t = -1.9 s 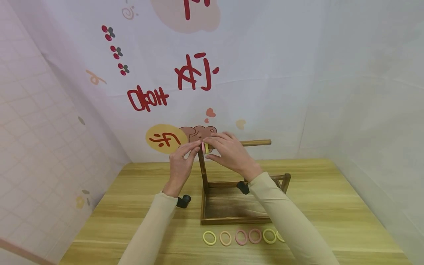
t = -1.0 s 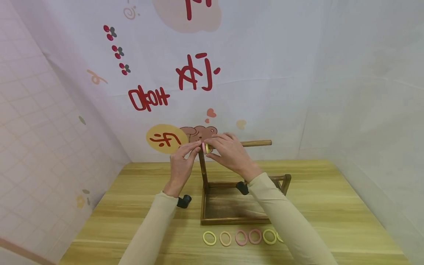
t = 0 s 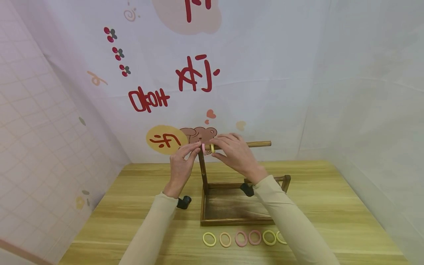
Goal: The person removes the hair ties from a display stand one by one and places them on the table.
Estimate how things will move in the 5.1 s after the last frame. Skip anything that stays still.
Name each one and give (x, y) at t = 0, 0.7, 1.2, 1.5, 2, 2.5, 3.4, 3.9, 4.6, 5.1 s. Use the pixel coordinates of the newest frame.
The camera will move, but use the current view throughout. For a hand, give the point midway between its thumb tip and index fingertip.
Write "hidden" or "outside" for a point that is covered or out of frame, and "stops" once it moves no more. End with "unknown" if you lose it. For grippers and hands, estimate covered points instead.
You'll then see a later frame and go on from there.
yellow hair tie: (213, 149) (217, 148) (221, 148) (224, 148) (228, 147) (232, 147) (238, 146) (240, 146) (245, 146) (247, 145)
right hand: (212, 150) (216, 149) (220, 148) (222, 148) (227, 148) (231, 147) (237, 147) (239, 147) (244, 147) (247, 147)

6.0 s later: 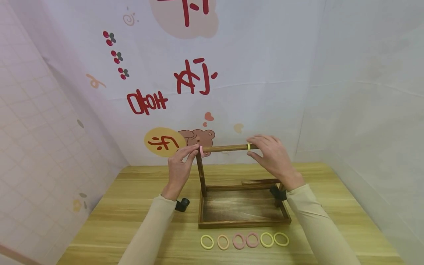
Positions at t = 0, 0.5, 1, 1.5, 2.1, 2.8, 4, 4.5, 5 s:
yellow hair tie: (249, 147) (252, 147) (254, 147) (257, 147) (261, 146) (266, 146) (281, 155) (292, 178) (295, 207)
right hand: (248, 148) (251, 149) (254, 148) (257, 148) (261, 148) (266, 147) (280, 156) (292, 181) (294, 208)

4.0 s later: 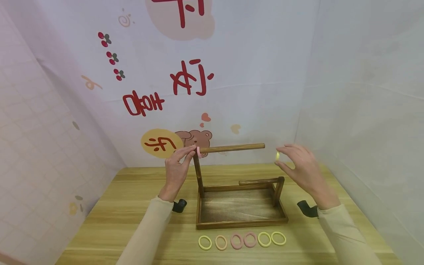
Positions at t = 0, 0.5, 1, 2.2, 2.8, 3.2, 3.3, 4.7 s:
yellow hair tie: (278, 155) (288, 178) (291, 207) (294, 233) (295, 236) (295, 237) (295, 237) hidden
right hand: (277, 156) (288, 181) (290, 208) (292, 234) (293, 239) (295, 233) (295, 231) (226, 164)

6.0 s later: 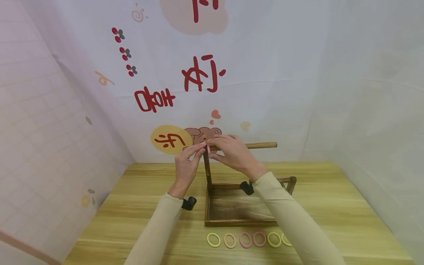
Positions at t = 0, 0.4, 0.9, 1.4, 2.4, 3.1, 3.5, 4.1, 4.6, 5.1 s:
pink hair tie: (209, 149) (209, 149) (211, 149) (212, 149) (218, 148) (224, 147) (229, 148) (236, 147) (239, 147) (242, 147)
right hand: (209, 151) (208, 151) (210, 150) (209, 151) (216, 149) (223, 148) (227, 147) (235, 148) (238, 148) (240, 147)

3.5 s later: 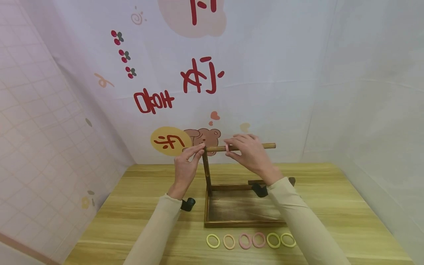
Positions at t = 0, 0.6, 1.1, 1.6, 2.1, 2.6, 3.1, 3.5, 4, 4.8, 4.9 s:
pink hair tie: (227, 149) (235, 148) (238, 148) (240, 148) (243, 148) (247, 147) (249, 147) (252, 147) (254, 147) (259, 146) (260, 146)
right hand: (226, 148) (234, 149) (237, 149) (239, 148) (242, 148) (245, 148) (248, 147) (251, 147) (254, 147) (259, 147) (259, 147)

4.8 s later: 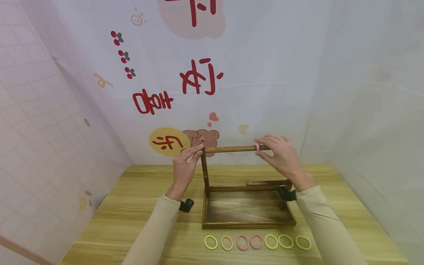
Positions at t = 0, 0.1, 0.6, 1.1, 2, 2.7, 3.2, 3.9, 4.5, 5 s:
pink hair tie: (258, 147) (259, 147) (262, 148) (265, 147) (270, 146) (278, 149) (288, 153) (300, 175) (307, 194) (311, 206)
right hand: (257, 148) (258, 148) (261, 148) (264, 148) (271, 147) (278, 150) (287, 155) (300, 176) (307, 195) (312, 208)

